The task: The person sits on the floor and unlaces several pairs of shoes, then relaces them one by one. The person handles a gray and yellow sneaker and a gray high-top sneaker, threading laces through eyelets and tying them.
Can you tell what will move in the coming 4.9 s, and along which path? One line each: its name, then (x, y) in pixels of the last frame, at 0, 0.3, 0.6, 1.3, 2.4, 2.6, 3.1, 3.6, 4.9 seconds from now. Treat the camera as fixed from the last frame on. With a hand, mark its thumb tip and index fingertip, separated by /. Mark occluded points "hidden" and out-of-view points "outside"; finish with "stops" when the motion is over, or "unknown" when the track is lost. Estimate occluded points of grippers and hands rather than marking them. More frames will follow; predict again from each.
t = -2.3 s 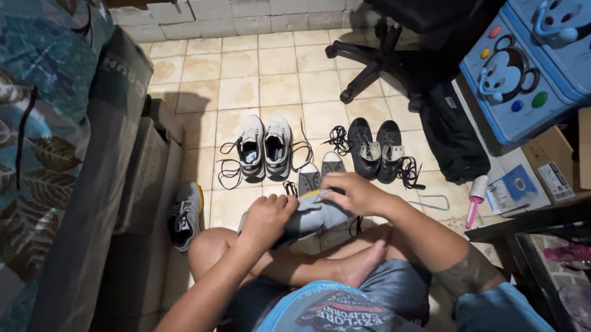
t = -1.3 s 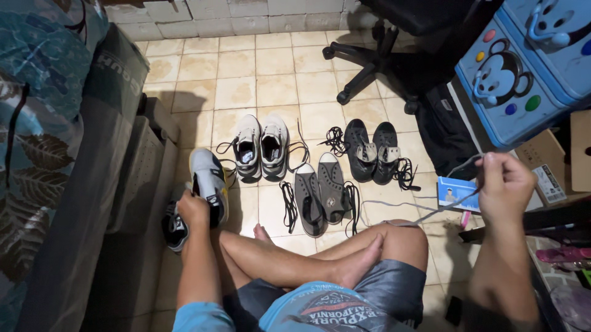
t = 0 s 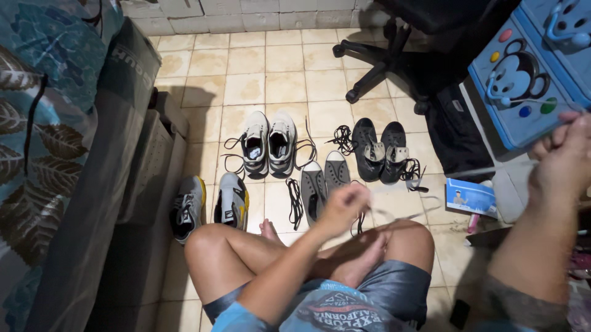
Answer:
gray and yellow sneaker: (232, 201) (232, 201) (232, 201) hidden (237, 200) (245, 202) stops
gray and yellow sneaker: (187, 208) (187, 208) (187, 208) (187, 208) (187, 208) (187, 208) (213, 209) (220, 182) (306, 174)
gray shoelace: (466, 173) (323, 167) (305, 222) (288, 230) (270, 209) stops
gray shoelace: (186, 205) (186, 205) (186, 205) (186, 205) (186, 205) (189, 199) (198, 187) (205, 177) (273, 162)
left hand: (371, 192)/(371, 199) (304, 156)/(316, 163) (290, 146)/(299, 155) (237, 161)/(236, 157) (270, 199)/(250, 193) (209, 192)/(206, 195) (209, 215)/(202, 218) (209, 189)/(203, 192) (260, 180)/(254, 186)
right hand: (580, 119)/(560, 121) (406, 186)/(418, 185) (300, 221)/(296, 210) (303, 233)/(302, 239) (403, 228)/(403, 225) (406, 229)/(408, 226) (408, 228)/(409, 225) (456, 193)/(453, 193) (470, 302)/(484, 289)

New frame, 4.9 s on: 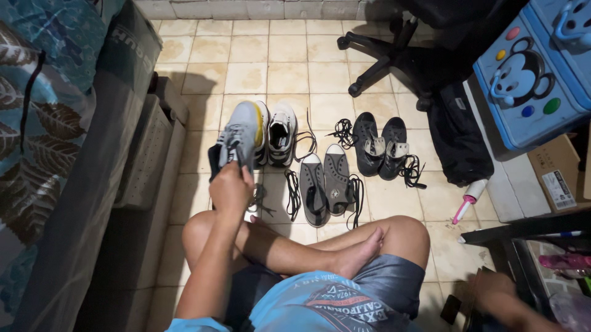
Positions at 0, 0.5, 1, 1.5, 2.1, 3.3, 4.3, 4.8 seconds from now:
gray and yellow sneaker: (241, 140) (319, 149) (334, 163) (317, 169) (303, 168) (296, 156) (314, 159) (306, 169)
gray shoelace: (236, 138) (319, 145) (349, 158) (334, 161) (344, 170) (360, 154) (343, 159) (346, 163)
left hand: (245, 167)/(239, 173) (315, 195)/(312, 190) (311, 192)/(298, 176) (304, 186)/(321, 182) (291, 182)/(304, 177) (298, 169)/(298, 166) (312, 178)/(311, 168) (307, 180)/(303, 176)
right hand: (460, 304)/(475, 291) (346, 198)/(357, 171) (355, 182)/(357, 156) (343, 180)/(349, 166) (442, 123)/(447, 123) (420, 128)/(420, 124) (390, 149)/(379, 156) (388, 141)/(395, 151)

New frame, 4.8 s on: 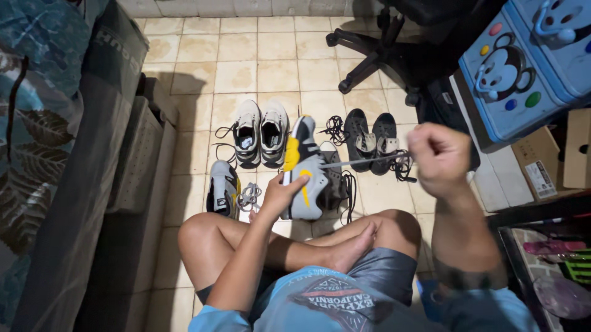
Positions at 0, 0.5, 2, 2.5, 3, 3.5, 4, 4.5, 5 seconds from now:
gray and yellow sneaker: (304, 169) (296, 164) (313, 179) (307, 170) (311, 172) (304, 179) (289, 175) (295, 177) (303, 180)
gray shoelace: (356, 161) (314, 154) (321, 172) (323, 166) (347, 164) (337, 172) (300, 169) (311, 163) (316, 171)
left hand: (305, 180)/(300, 176) (286, 181)/(297, 171) (302, 193)/(315, 186) (293, 185)/(308, 179) (301, 188)/(311, 182) (295, 192)/(304, 186) (276, 195)/(291, 186) (287, 196)/(295, 189) (293, 200)/(300, 190)
right hand: (398, 133)/(405, 145) (324, 178)/(324, 171) (329, 201)/(325, 185) (344, 163)/(346, 165) (407, 118)/(407, 127) (422, 118)/(416, 133) (332, 185)/(336, 169) (318, 179)/(314, 171) (322, 188)/(321, 178)

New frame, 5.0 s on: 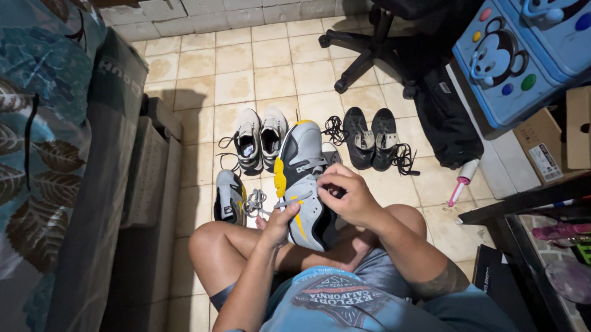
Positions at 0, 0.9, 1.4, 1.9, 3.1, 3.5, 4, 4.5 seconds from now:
gray and yellow sneaker: (304, 184) (307, 182) (300, 175) (282, 179) (297, 190) (291, 191) (283, 180) (295, 187)
gray shoelace: (313, 175) (350, 171) (346, 169) (306, 172) (335, 177) (335, 179) (299, 170) (308, 173)
left hand: (296, 205)/(303, 194) (307, 199)/(304, 190) (303, 191)/(295, 182) (277, 194)/(279, 188) (283, 209)/(295, 197) (279, 209)/(292, 198) (280, 205)/(284, 189) (294, 210)/(297, 200)
right hand: (320, 191)/(318, 182) (397, 133)/(405, 152) (381, 151)/(385, 168) (369, 176)/(378, 151) (412, 138)/(413, 153) (405, 156)/(403, 164) (356, 172)/(351, 177) (317, 200)/(311, 189)

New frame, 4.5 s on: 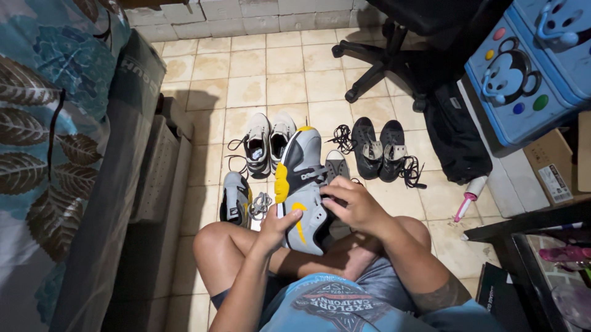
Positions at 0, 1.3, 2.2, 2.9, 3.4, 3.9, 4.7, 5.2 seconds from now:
gray and yellow sneaker: (303, 189) (311, 187) (326, 197) (321, 202) (312, 195) (318, 199) (301, 194) (298, 190)
gray shoelace: (318, 175) (325, 173) (347, 188) (341, 189) (339, 179) (343, 186) (361, 183) (319, 174)
left hand: (300, 213)/(304, 203) (307, 209)/(310, 201) (320, 209)/(323, 204) (314, 219)/(319, 211) (305, 214)/(309, 206) (310, 220)/(315, 210) (291, 211)/(299, 201) (284, 209)/(300, 202)
right hand: (325, 203)/(320, 191) (338, 180)/(334, 172) (363, 198)/(353, 167) (349, 199)/(352, 193) (412, 157)/(415, 157) (345, 207)/(344, 199) (466, 168)/(456, 178) (417, 161)/(410, 170)

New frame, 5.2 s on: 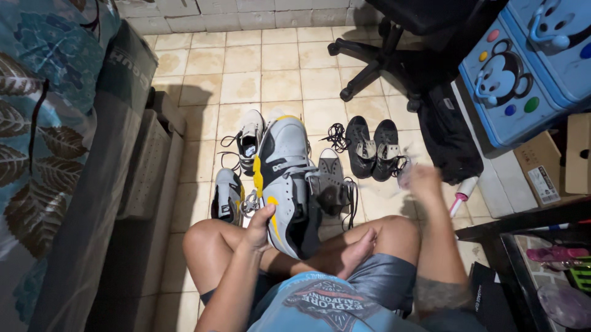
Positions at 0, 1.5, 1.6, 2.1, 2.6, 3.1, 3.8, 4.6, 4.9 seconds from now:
gray and yellow sneaker: (287, 186) (286, 185) (296, 191) (296, 195) (308, 195) (296, 193) (296, 194) (297, 208) (303, 213)
gray shoelace: (309, 172) (315, 204) (315, 214) (329, 189) (326, 218) (333, 193) (322, 209) (307, 211) (305, 221)
left hand: (272, 206)/(290, 199) (247, 201)/(276, 186) (270, 192)/(280, 175) (280, 187)/(305, 187) (292, 188)/(317, 187) (276, 186)/(303, 183) (279, 188)/(305, 187) (279, 190)/(303, 191) (282, 197)/(305, 204)
right hand: (408, 160)/(401, 168) (325, 209)/(320, 203) (316, 210)/(312, 206) (360, 173)/(360, 172) (331, 198)/(327, 188) (381, 161)/(378, 162) (335, 199)/(338, 203) (321, 216)/(318, 210) (309, 223)/(311, 215)

